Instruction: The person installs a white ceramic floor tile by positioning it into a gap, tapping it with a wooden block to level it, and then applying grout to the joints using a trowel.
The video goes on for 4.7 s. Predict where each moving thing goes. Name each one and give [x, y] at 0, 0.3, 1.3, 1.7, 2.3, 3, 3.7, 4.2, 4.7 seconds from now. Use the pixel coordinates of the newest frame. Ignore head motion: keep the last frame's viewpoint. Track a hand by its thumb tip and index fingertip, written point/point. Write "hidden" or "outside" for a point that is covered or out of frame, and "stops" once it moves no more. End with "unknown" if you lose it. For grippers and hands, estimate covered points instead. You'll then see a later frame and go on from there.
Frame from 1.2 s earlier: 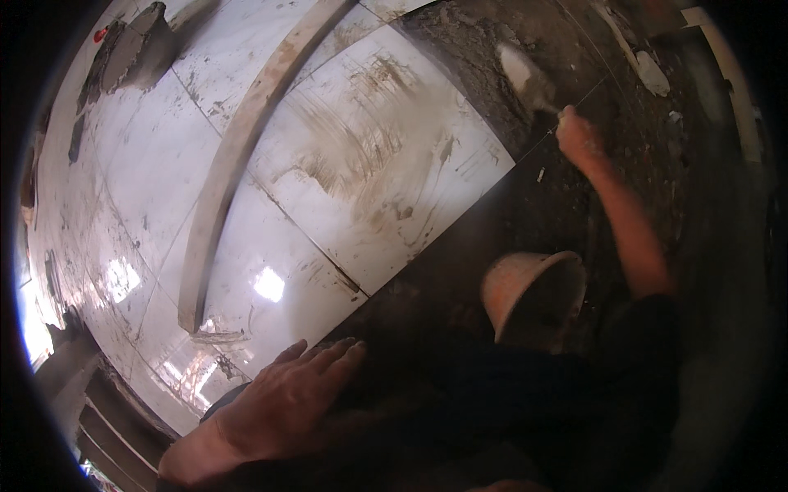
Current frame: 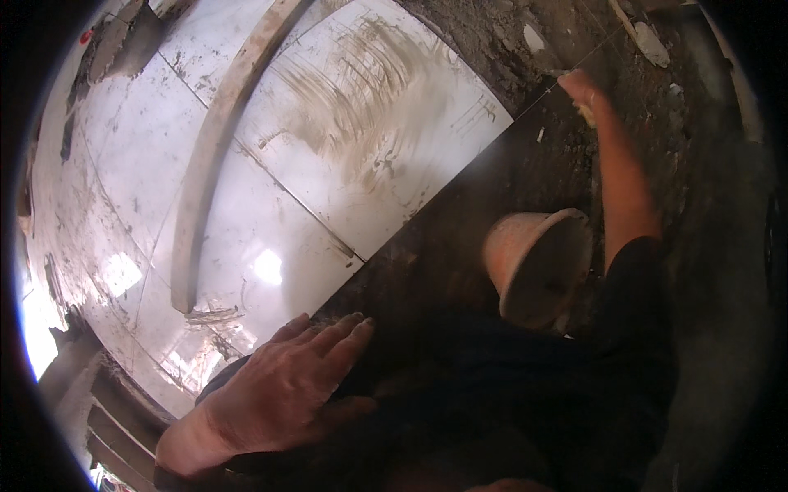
trowel with yellow handle: [554, 69] [601, 31] [567, 160] [483, 223] [351, 357] [357, 367] [356, 367] [367, 318] hidden
left hand: [371, 404]/[365, 323] [358, 388]/[354, 311] [412, 452]/[387, 394] outside/[304, 489] outside/[332, 477] outside/[336, 474] outside/[333, 471] outside/[334, 469] outside/[312, 465]
right hand: [557, 75]/[564, 73] [583, 22]/[595, 23] [576, 140]/[553, 143] [467, 201]/[468, 214] [346, 333]/[333, 334] [347, 355]/[342, 346] [350, 361]/[348, 352] [372, 343]/[374, 335] [426, 429]/[426, 416]

